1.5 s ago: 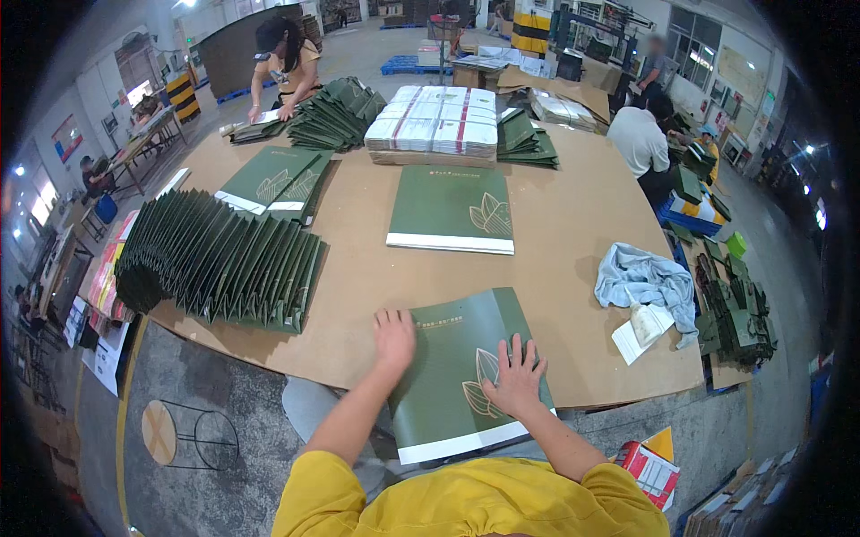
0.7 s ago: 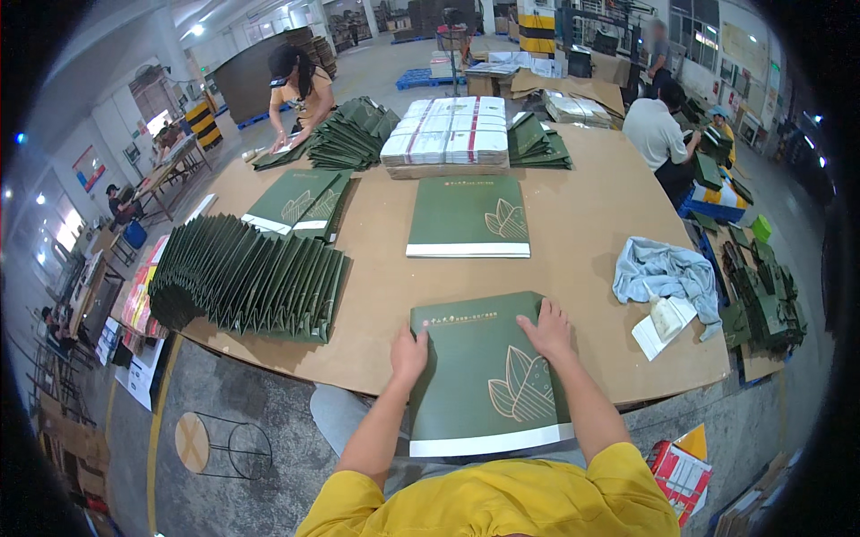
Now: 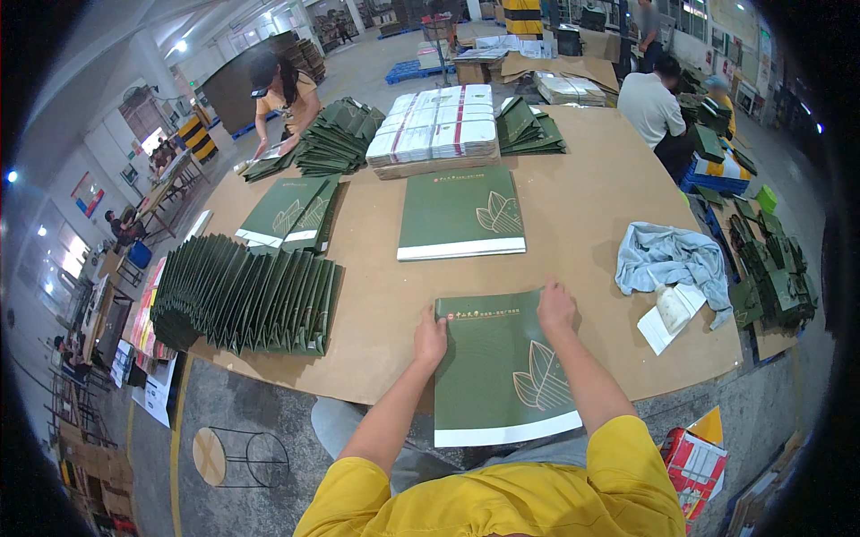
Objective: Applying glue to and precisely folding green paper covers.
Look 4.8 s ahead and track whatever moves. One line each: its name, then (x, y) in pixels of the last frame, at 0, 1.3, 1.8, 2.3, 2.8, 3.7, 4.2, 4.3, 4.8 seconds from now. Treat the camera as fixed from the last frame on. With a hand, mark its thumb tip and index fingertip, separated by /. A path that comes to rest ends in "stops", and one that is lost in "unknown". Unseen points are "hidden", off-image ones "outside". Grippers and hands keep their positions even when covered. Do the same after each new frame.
green paper bag with gold leaf print: (501, 367) (502, 364) (503, 362) (506, 360) (511, 350) (511, 333) stops
left hand: (441, 315)/(434, 309) (444, 380)/(439, 383) (452, 392)/(442, 363) (429, 416)/(445, 398) (437, 404)/(450, 385) (437, 381)/(436, 372) (440, 387)/(444, 378) (441, 389)/(445, 381) (444, 377)/(447, 371)
right hand: (539, 291)/(550, 289) (522, 384)/(549, 345) (555, 385)/(555, 364) (590, 399)/(569, 386) (587, 391)/(573, 382) (589, 365)/(577, 363) (466, 378)/(467, 377) (466, 384)/(470, 384) (459, 389)/(459, 380)

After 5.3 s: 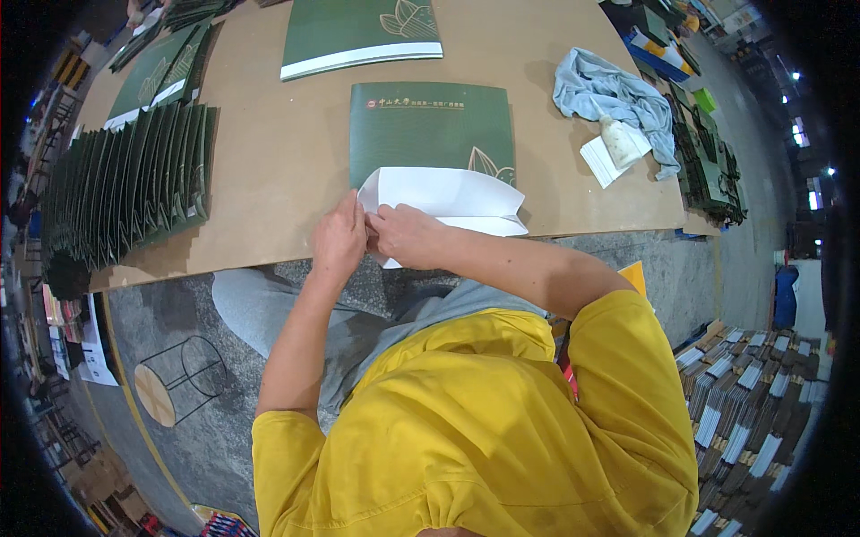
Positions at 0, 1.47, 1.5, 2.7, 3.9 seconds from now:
left hand: (356, 204)/(352, 195) (497, 193)/(489, 193) (493, 190)/(486, 192) (361, 193)/(361, 172) (384, 196)/(388, 185)
right hand: (390, 246)/(381, 239) (498, 171)/(501, 177) (496, 171)/(498, 178) (495, 172)/(490, 157) (480, 190)/(473, 179)

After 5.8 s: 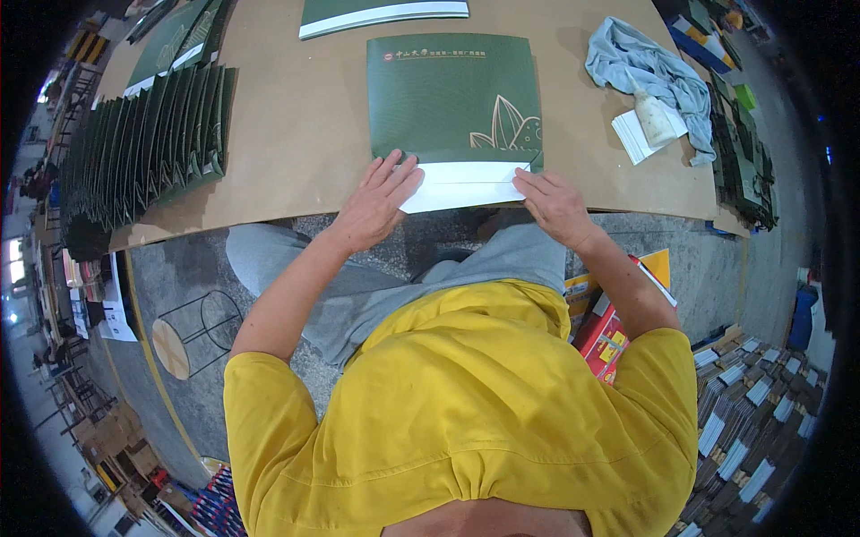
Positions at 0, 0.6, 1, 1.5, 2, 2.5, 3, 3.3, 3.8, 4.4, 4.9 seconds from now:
green paper bag with gold leaf print: (456, 118) (455, 115) (455, 113) (460, 111) (446, 112) (455, 113) (455, 104) (454, 99) (454, 100) (460, 114) (461, 115)
white glue squeeze bottle: (653, 119) (653, 119) (653, 119) (653, 119) (653, 119) (668, 117) (374, 152) (356, 151) (366, 152) (597, 159) (575, 161)
left hand: (397, 211)/(420, 171) (399, 201)/(399, 187) (402, 175)/(398, 164) (436, 164)/(426, 121) (371, 162)/(378, 140) (385, 145)/(381, 143) (396, 142)/(394, 143) (398, 141)/(396, 143) (396, 143)/(394, 144) (387, 143)/(384, 142) (385, 144)/(381, 142)
right hand: (526, 202)/(517, 179) (522, 189)/(517, 176) (514, 167)/(515, 159) (458, 167)/(465, 123) (602, 116)/(645, 103) (684, 136)/(677, 126) (462, 158)/(458, 108) (448, 150)/(434, 109) (452, 151)/(441, 111) (612, 174)/(645, 147) (582, 176)/(612, 148)

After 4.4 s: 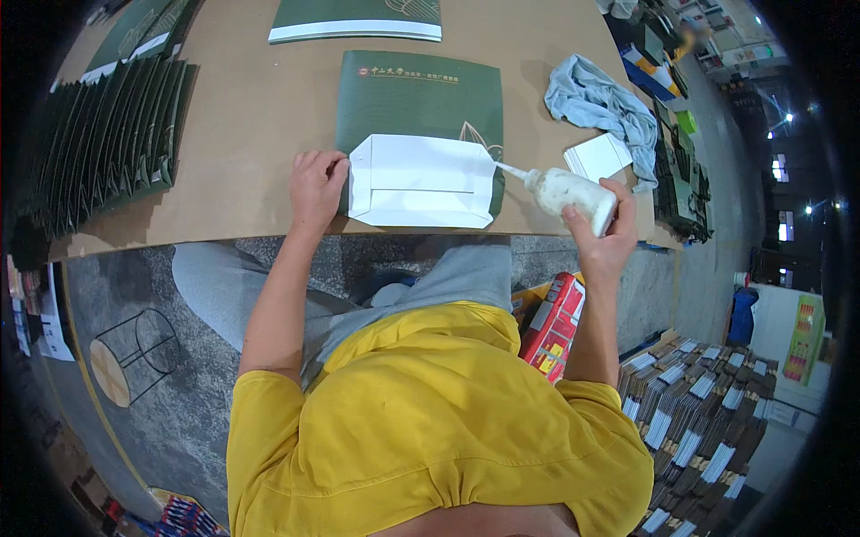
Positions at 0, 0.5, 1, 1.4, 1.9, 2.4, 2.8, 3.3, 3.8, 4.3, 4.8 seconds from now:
white glue squeeze bottle: (570, 196) (548, 197) (494, 199) (390, 202) (406, 212) (421, 222) (466, 221) (526, 226) (563, 224) (544, 228) (609, 187)
left hand: (345, 162)/(341, 160) (343, 162)/(339, 160) (343, 204)/(342, 157) (344, 207)/(344, 159) (346, 207)/(347, 157) (343, 208)/(346, 158) (339, 206)/(340, 158) (334, 207)/(336, 157) (330, 206)/(334, 158) (329, 208)/(333, 159) (322, 207)/(325, 159)
right hand: (570, 204)/(602, 181) (540, 206)/(571, 181) (508, 199)/(531, 157) (411, 202)/(420, 156) unknown

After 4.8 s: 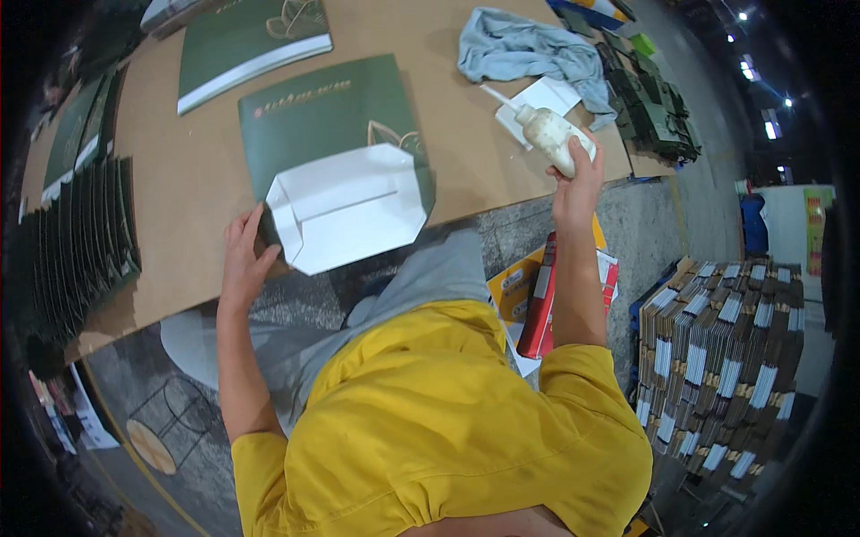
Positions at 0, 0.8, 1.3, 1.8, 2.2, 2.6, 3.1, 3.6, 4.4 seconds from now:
green paper bag with gold leaf print: (336, 158) (340, 153) (340, 157) (334, 157) (331, 152) (335, 148) (340, 142) (281, 151) (145, 192)
white glue squeeze bottle: (554, 138) (544, 93) stops
left hand: (273, 248)/(261, 203) (271, 242)/(261, 204) (278, 222)/(276, 192) (299, 266)/(289, 223) (314, 228)/(292, 221) (321, 211)/(292, 206) (333, 210)/(303, 195) (145, 214)/(133, 200) (135, 223)/(117, 207)
right hand: (571, 139)/(582, 131) (541, 102)/(578, 91) (435, 179)/(422, 157) (434, 219)/(419, 179) (403, 198)/(419, 179) (392, 187)/(420, 169) (409, 173)/(432, 141) (348, 175)/(370, 131) (204, 139)/(209, 116)

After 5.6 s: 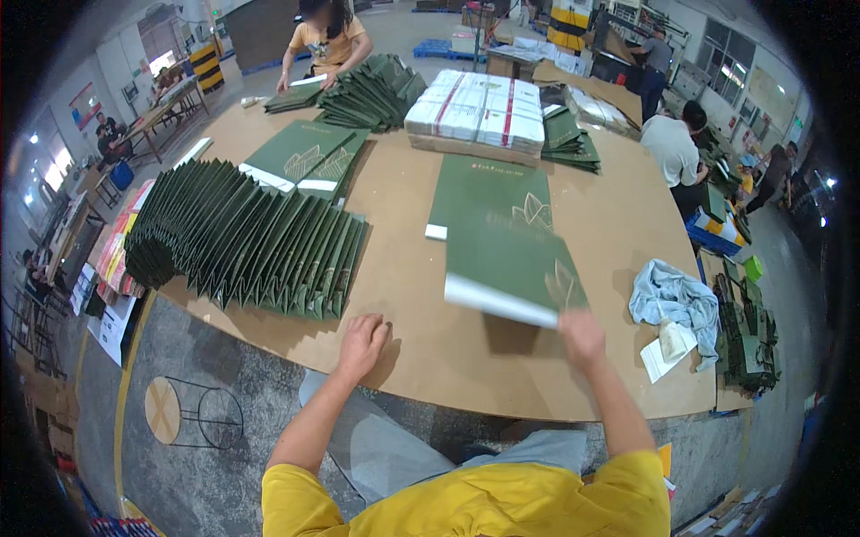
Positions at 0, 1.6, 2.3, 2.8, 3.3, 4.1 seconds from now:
green paper bag with gold leaf print: (513, 268) (542, 349) (526, 350) (503, 358) (501, 360) (496, 356)
left hand: (387, 330)/(383, 316) (476, 248)/(479, 243) (473, 257)/(460, 265) (447, 295)/(439, 286) unknown
right hand: (564, 327)/(561, 322) (581, 369)/(599, 322) (569, 369)/(590, 319) (539, 379)/(560, 332) (532, 334)/(561, 288) (549, 247)/(541, 259)

